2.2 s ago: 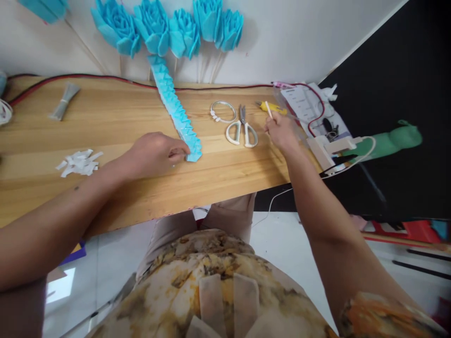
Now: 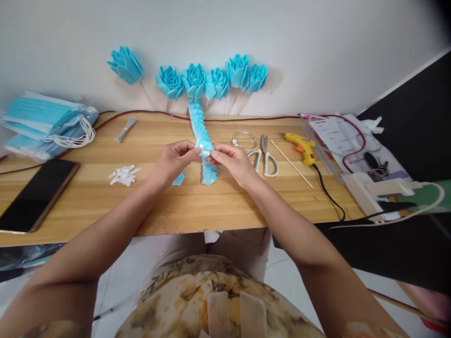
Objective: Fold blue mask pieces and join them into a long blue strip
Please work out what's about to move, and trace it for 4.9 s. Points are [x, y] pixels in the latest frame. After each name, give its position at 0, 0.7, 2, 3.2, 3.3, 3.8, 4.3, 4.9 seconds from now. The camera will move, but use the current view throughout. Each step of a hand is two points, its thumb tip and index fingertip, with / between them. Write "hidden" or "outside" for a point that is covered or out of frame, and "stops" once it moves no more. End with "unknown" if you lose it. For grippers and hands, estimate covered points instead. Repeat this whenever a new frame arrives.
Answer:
folded blue mask petal: [205, 149] [207, 152] [206, 158] [206, 154] [206, 154] [212, 138] [208, 141] [206, 143]
left hand: [203, 151]/[195, 159] [204, 154]/[201, 158] [201, 159]/[203, 159] [202, 154]/[201, 157] [201, 154]/[200, 157] [170, 147]/[168, 151] [120, 164]/[122, 170] [121, 165]/[126, 170]
right hand: [209, 153]/[207, 156] [207, 154]/[209, 156] [208, 159]/[205, 162] [209, 158]/[206, 163] [209, 158]/[205, 162] [217, 146]/[215, 149] [213, 148]/[213, 151] [212, 150]/[211, 153]

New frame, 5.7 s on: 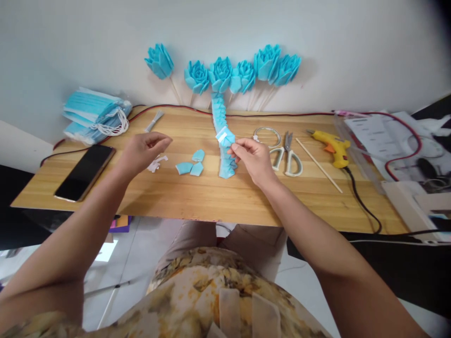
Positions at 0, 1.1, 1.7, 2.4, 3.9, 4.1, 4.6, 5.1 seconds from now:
folded blue mask petal: [225, 138] [225, 150] [230, 143] [229, 144] [229, 146] [228, 145] [227, 148] [226, 149]
white tape backing strip: [223, 136] [225, 147] [229, 141] [229, 142] stops
left hand: [170, 141]/[171, 144] [223, 140]/[218, 150] [226, 146]/[224, 150] [223, 145]/[225, 147] [224, 144]/[223, 151] [212, 132]/[215, 142] [227, 147]/[219, 154] [223, 146]/[218, 153]

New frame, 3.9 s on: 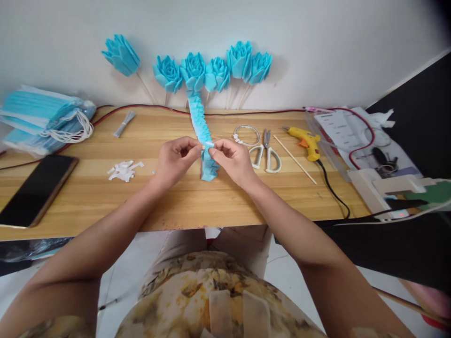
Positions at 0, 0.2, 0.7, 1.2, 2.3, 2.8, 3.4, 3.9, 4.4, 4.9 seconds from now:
folded blue mask petal: [207, 148] [205, 147] [205, 151] [205, 152] [208, 148] [206, 152] [205, 151] [208, 145] [205, 146] [188, 168]
white tape backing strip: [206, 146] [205, 144] [205, 149] [205, 147] [207, 146] [205, 150] [204, 150] [191, 138] [128, 165] hidden
left hand: [201, 147]/[201, 154] [187, 134]/[191, 145] [204, 150]/[197, 158] [201, 149]/[196, 157] [202, 149]/[203, 152] [199, 151]/[202, 158] [199, 151]/[199, 158] [181, 137]/[183, 144] [119, 165]/[125, 162] [160, 159]/[167, 156]
right hand: [208, 150]/[211, 155] [210, 147]/[214, 153] [208, 148]/[210, 157] [208, 152]/[210, 158] [209, 152]/[208, 156] [209, 154]/[208, 157] [209, 155]/[207, 157] [213, 146]/[215, 150] [209, 150]/[211, 148] [197, 165]/[191, 161]

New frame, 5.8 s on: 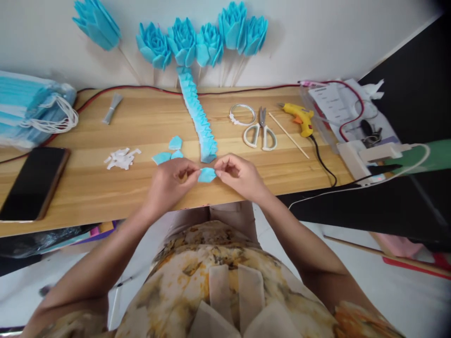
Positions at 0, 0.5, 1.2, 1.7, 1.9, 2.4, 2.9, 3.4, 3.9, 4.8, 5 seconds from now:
wooden stick: [289, 135] [289, 135] [289, 135] [289, 135] [289, 135] [289, 135] [289, 135] [289, 135] [285, 136] [243, 113] [231, 112]
folded blue mask petal: [206, 175] [210, 164] stops
left hand: [198, 170]/[198, 176] [202, 162]/[204, 167] [201, 159]/[202, 167] [202, 160]/[202, 168] [201, 160]/[200, 167] [197, 160]/[200, 160] [196, 162]/[204, 160] [195, 165]/[204, 162] [193, 166]/[201, 161] [195, 166]/[206, 164] [196, 166]/[207, 164]
right hand: [216, 172]/[216, 170] [219, 163]/[216, 164] [220, 161]/[215, 163] [221, 160]/[216, 163] [221, 160]/[214, 164] [227, 159]/[213, 156] [223, 162]/[208, 160] [234, 159]/[221, 157] [284, 138]/[282, 135] [279, 75]/[243, 128] [246, 86]/[226, 132]

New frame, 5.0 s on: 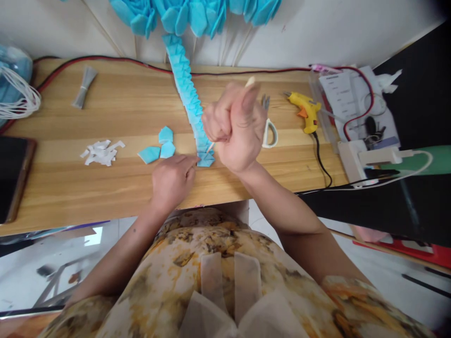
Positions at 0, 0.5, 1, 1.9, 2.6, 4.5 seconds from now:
wooden stick: [230, 115] [222, 118] [230, 110] [227, 113] [225, 124] hidden
right hand: [253, 84]/[223, 138] [241, 74]/[218, 129] [258, 50]/[226, 121] [261, 60]/[225, 129] [243, 95]/[222, 139] unknown

